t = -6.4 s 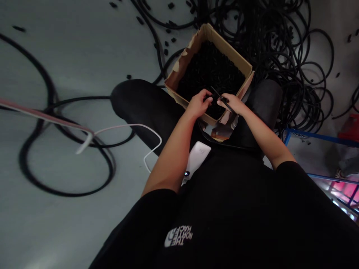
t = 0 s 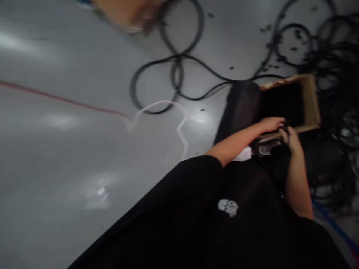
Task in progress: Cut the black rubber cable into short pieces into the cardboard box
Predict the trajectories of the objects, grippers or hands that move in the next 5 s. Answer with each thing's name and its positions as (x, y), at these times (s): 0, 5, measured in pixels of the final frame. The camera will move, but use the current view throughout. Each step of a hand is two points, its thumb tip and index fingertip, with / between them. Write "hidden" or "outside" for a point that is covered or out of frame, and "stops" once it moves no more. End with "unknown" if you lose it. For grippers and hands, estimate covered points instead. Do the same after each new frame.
left hand: (280, 126)/(283, 127) (292, 132)/(288, 125)

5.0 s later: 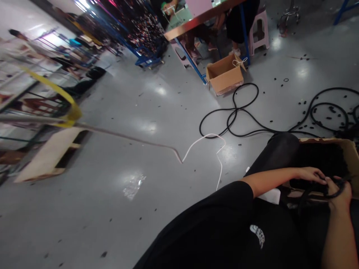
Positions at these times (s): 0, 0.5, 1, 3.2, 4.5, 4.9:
long black rubber cable: (314, 183) (315, 189) (315, 191) (308, 172) (304, 165) (304, 168)
dark-handled scissors: hidden (336, 191) (351, 199) (327, 192) (318, 190) (319, 189)
left hand: (331, 190)/(324, 180) (330, 191)/(326, 188) (337, 197)/(326, 193) (310, 176)/(308, 174) (303, 170)/(305, 166) (305, 171)/(306, 171)

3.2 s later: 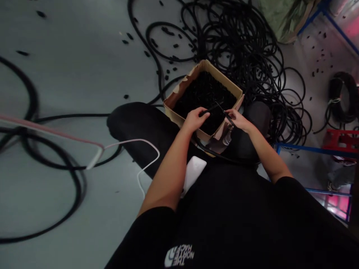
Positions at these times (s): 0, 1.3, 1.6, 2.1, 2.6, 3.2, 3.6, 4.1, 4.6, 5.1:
dark-handled scissors: (225, 114) (222, 117) (220, 117) stops
left hand: (209, 114)/(208, 114) (202, 114)/(201, 109) (204, 114)/(206, 111) (207, 113)/(205, 111) (208, 110)/(206, 113) (209, 113)/(205, 112) (206, 112)/(203, 111) (209, 118)/(204, 114) stops
right hand: (222, 120)/(225, 113) (216, 119)/(222, 117) (211, 116)/(218, 117) (209, 118)/(219, 116) (208, 118)/(216, 117) (207, 120)/(218, 118) stops

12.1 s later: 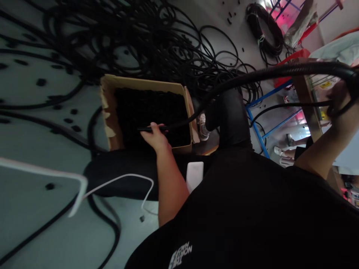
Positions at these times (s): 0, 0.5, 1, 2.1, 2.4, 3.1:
long black rubber cable: (168, 127) (156, 148) (155, 145) (158, 137) (158, 136) (155, 137)
dark-handled scissors: (343, 97) (247, 132) (218, 126) (178, 127) (178, 126) (179, 129)
left hand: (153, 127)/(150, 126) (125, 142)/(124, 142) (129, 138)/(135, 136) (163, 131)/(161, 136) (162, 131)/(161, 136) (157, 133)/(156, 139)
right hand: (346, 73)/(332, 62) (248, 143)/(242, 136) (222, 132)/(216, 129) (174, 133)/(177, 130) (172, 133)/(177, 130) (173, 136)/(177, 132)

